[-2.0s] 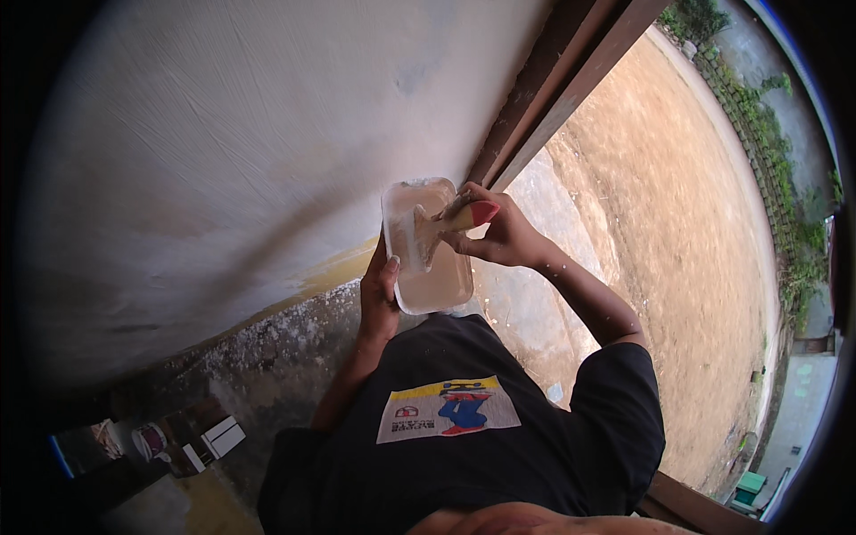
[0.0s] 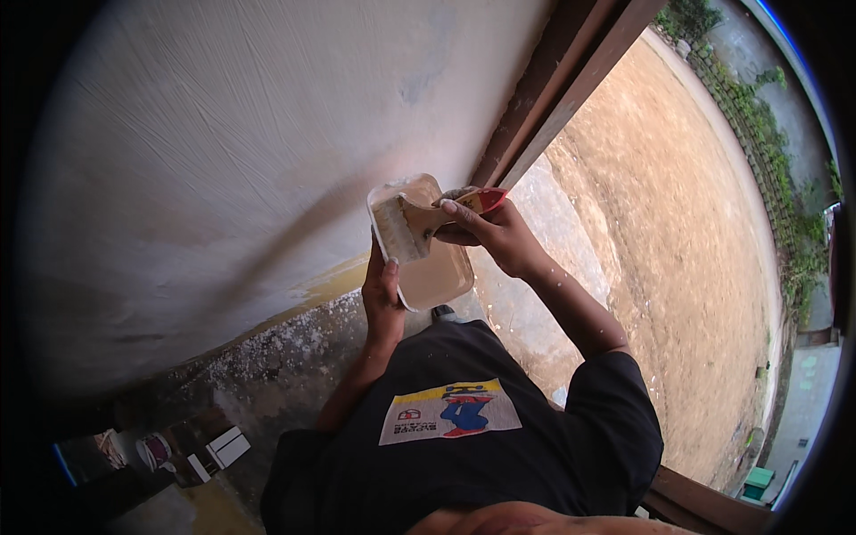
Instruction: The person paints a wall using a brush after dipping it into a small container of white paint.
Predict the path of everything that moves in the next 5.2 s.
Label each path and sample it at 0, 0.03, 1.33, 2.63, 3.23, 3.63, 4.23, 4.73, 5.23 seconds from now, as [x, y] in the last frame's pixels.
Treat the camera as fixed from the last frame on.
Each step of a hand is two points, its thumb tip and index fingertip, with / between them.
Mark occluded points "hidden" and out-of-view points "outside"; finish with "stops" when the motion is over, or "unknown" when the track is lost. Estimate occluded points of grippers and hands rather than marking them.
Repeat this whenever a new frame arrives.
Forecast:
wide paintbrush with red-tipped handle: [431, 218] [430, 218] [432, 213] [437, 101] [456, 14] outside hidden outside outside
small rectangular paint container: [421, 245] [421, 245] [428, 248] [420, 233] [417, 229] [415, 226] [419, 227] [416, 226] [411, 228]
left hand: [391, 260]/[381, 229] [391, 260]/[381, 229] [394, 258]/[389, 229] [382, 245]/[380, 215] [385, 243]/[383, 210] [384, 238]/[382, 206] [384, 239]/[387, 205] [383, 239]/[383, 205] [378, 240]/[376, 208]
right hand: [453, 201]/[438, 208] [452, 202]/[437, 208] [442, 217]/[442, 204] [463, 116]/[447, 101] [496, 29]/outside outside unknown

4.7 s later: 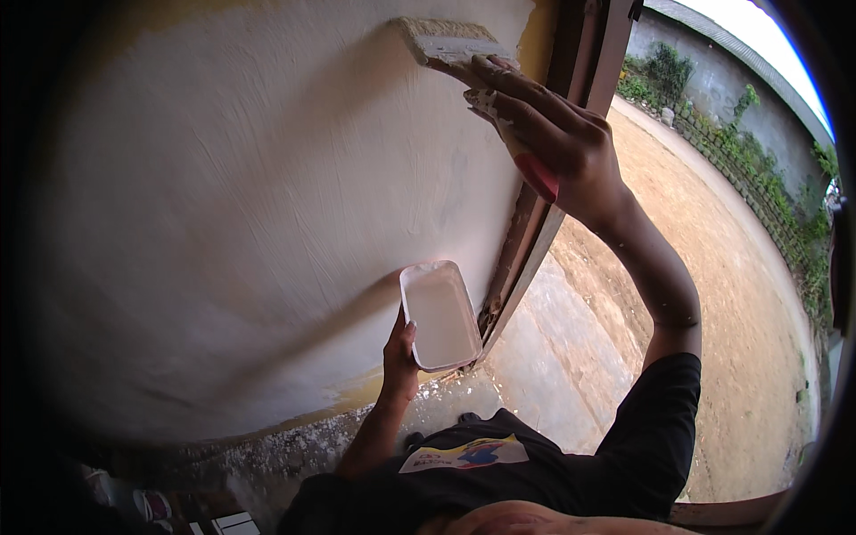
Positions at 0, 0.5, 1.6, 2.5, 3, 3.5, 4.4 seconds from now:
wide paintbrush with red-tipped handle: [477, 80] [450, 129] [441, 225] [446, 260] [452, 190] [467, 137] [463, 24]
small rectangular paint container: [440, 316] [436, 317] [439, 330] [436, 339] [438, 338] [438, 334] hidden
left hand: [413, 325]/[412, 300] [409, 326]/[406, 302] [412, 337]/[412, 316] stops
right hand: [491, 128]/[481, 105] [457, 182]/[452, 167] [451, 265]/[438, 250] [463, 294]/[451, 280] [467, 197]/[455, 189] [480, 137]/[473, 131] [486, 24]/[477, 14]

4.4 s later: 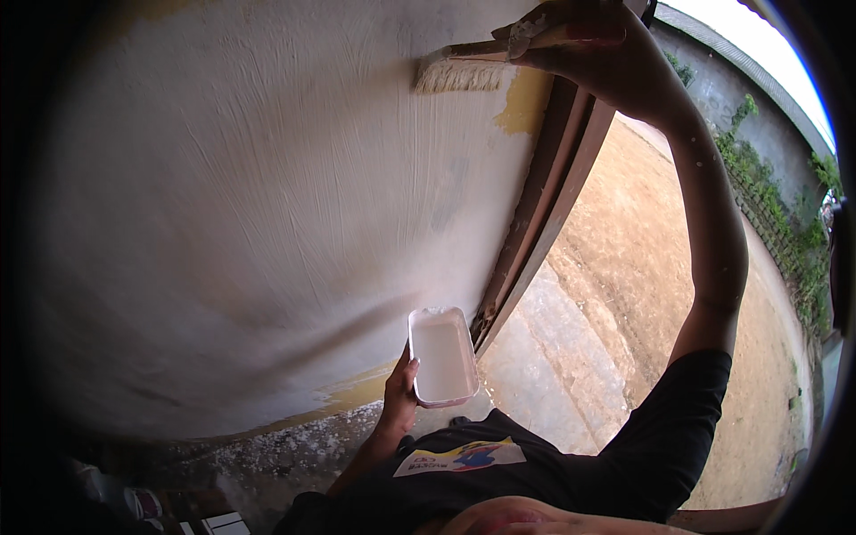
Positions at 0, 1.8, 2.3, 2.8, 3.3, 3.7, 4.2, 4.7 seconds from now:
wide paintbrush with red-tipped handle: [498, 51] [444, 197] [443, 239] [444, 268] [438, 179] [459, 36] outside [455, 130]
right hand: [526, 54]/[515, 40] [449, 249]/[442, 233] [453, 287]/[444, 272] [458, 307]/[448, 295] [464, 191]/[453, 188] [481, 50]/[467, 36] outside [461, 184]/[458, 176]

